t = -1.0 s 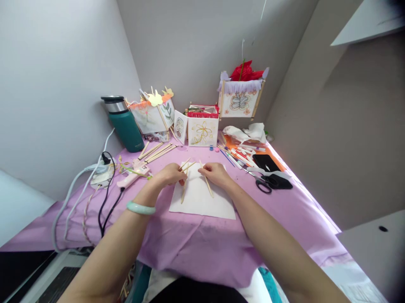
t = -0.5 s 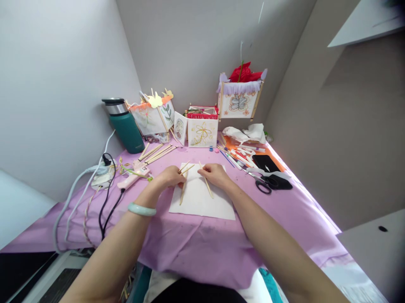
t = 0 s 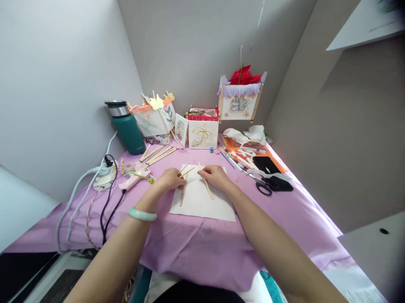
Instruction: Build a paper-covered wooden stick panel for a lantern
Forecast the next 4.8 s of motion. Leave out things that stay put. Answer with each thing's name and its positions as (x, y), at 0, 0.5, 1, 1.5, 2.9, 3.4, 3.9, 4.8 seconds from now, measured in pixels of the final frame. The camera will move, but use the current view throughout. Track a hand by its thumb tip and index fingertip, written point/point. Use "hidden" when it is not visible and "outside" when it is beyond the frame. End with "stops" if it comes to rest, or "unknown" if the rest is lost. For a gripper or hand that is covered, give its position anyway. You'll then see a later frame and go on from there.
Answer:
thin wooden stick: (206, 182) (206, 185) (206, 169) (204, 173) stops
thin wooden stick: (180, 172) (178, 177) (178, 179) (178, 179) (178, 178) (178, 178) (163, 174) (169, 190)
thin wooden stick: (182, 175) (180, 177) (179, 179) (179, 179) (179, 179) (179, 179) (165, 175) (170, 190)
left hand: (185, 184)/(182, 187) (185, 184)/(183, 182) (185, 184)/(184, 180) (186, 185)/(184, 180) (186, 185)/(184, 181) (186, 185)/(185, 182) (172, 174)/(171, 182) (175, 196)/(178, 196)
right hand: (199, 172)/(201, 177) (200, 179)/(201, 179) (205, 168)/(204, 168) (201, 172)/(201, 173) (199, 170)/(199, 171) (199, 171)/(198, 172) (200, 168)/(199, 168) (185, 183)/(186, 186)

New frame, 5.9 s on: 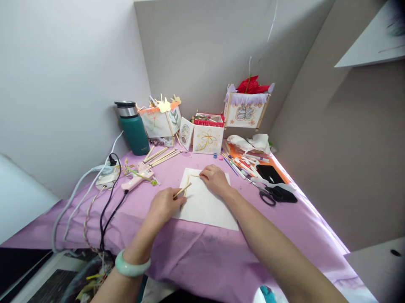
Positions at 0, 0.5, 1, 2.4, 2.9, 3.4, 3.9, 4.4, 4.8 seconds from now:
thin wooden stick: (175, 194) (176, 195) (176, 195) (164, 196) (186, 216) (204, 210) (202, 212) (202, 213) (200, 215)
thin wooden stick: (177, 195) (177, 195) (177, 196) (166, 196) (187, 214) (179, 213) (182, 210) (171, 204) (172, 207)
left hand: (184, 198)/(185, 195) (184, 198)/(184, 198) (184, 199)/(185, 198) (174, 195)/(175, 198) (195, 217)/(190, 233) (188, 216)/(187, 228) (192, 210)/(193, 216) (176, 207)/(180, 207) (176, 211)/(178, 213)
right hand: (201, 175)/(200, 176) (204, 174)/(203, 175) (199, 175)/(199, 177) (187, 197)/(184, 197) (211, 205)/(209, 207) (216, 203)/(215, 207) (217, 212)/(210, 210) (210, 213)/(206, 214) (204, 215)/(201, 217)

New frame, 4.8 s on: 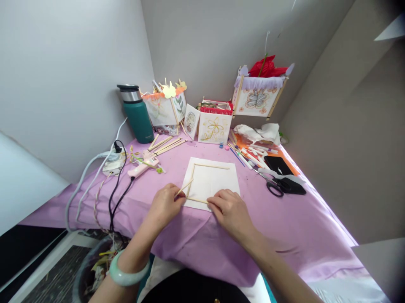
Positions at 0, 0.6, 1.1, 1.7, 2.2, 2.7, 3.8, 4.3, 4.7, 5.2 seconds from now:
thin wooden stick: (206, 203) (205, 202) (206, 201) (212, 202) (212, 202) (215, 201) (215, 202) (210, 203) stops
thin wooden stick: (178, 194) (178, 194) (178, 194) (185, 189) (229, 224) (258, 204) (240, 182) (229, 173) (241, 176) (241, 174)
left hand: (182, 198)/(184, 200) (183, 198)/(185, 201) (183, 198)/(185, 201) (192, 193)/(192, 199) (229, 227)/(229, 242) (210, 198)/(214, 200) (214, 193)/(217, 195) (228, 182)/(221, 188) (217, 162)/(215, 166) (207, 162)/(208, 166)
right hand: (210, 203)/(207, 204) (209, 202)/(207, 206) (210, 201)/(209, 205) (233, 202)/(228, 200) (235, 217)/(233, 227) (266, 185)/(262, 198) (239, 163)/(236, 168) (228, 159)/(229, 165) (235, 163)/(234, 165) (239, 163)/(239, 165)

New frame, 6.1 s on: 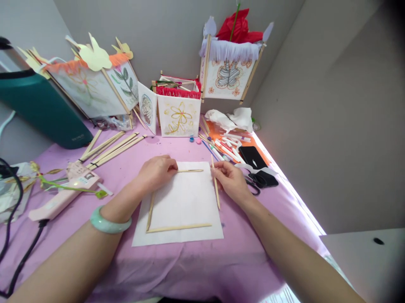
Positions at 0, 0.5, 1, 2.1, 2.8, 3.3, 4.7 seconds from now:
thin wooden stick: (180, 227) (180, 227) (180, 227) (180, 227) (180, 227) (188, 227) (188, 230)
thin wooden stick: (215, 182) (219, 175) (209, 201) (208, 197) (208, 199) (207, 197) (207, 201)
left hand: (174, 169)/(175, 172) (176, 170)/(176, 171) (175, 169)/(177, 172) (174, 168)/(177, 171) (186, 201)/(188, 203) (187, 225)/(193, 229) (188, 227)/(195, 228)
right hand: (212, 168)/(213, 170) (218, 163)/(219, 168) (207, 176)/(209, 186) (206, 174)/(207, 180) (202, 176)/(207, 181) (203, 181)/(207, 188) (201, 184)/(206, 192)

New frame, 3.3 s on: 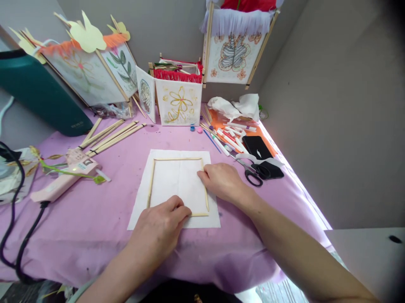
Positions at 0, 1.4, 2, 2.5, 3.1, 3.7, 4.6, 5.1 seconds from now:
thin wooden stick: (185, 215) (185, 217) (174, 217) stops
thin wooden stick: (205, 187) (205, 191) (196, 182) (196, 182) (196, 182) (196, 182) (196, 182) (203, 189)
left hand: (183, 213)/(189, 217) (183, 215)/(190, 216) (133, 210)/(139, 209) (132, 218)/(137, 220) (133, 217)/(138, 219) (133, 219)/(137, 221) (158, 156)/(163, 156) (178, 158)/(180, 160)
right hand: (202, 171)/(206, 178) (199, 174)/(205, 182) (175, 183)/(180, 188) (146, 203)/(146, 207) (147, 204)/(148, 208) (148, 203)/(145, 206) (208, 156)/(206, 159) (202, 165)/(207, 171)

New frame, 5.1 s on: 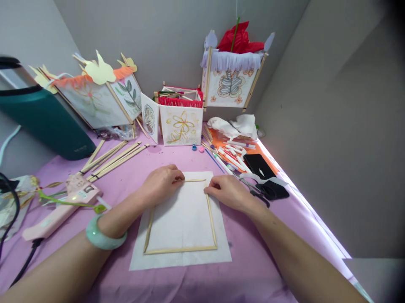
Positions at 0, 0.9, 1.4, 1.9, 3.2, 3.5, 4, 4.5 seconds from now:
left hand: (182, 181)/(184, 182) (180, 180)/(183, 183) (180, 181)/(184, 183) (154, 192)/(157, 190) (142, 260)/(147, 252) (141, 262)/(146, 253) (140, 258)/(150, 244) (144, 258)/(150, 244)
right hand: (207, 188)/(212, 194) (209, 188)/(213, 195) (208, 188)/(213, 195) (208, 187)/(213, 194) (222, 256)/(214, 256) (222, 255)/(214, 257) (226, 239)/(217, 231) (222, 245)/(212, 238)

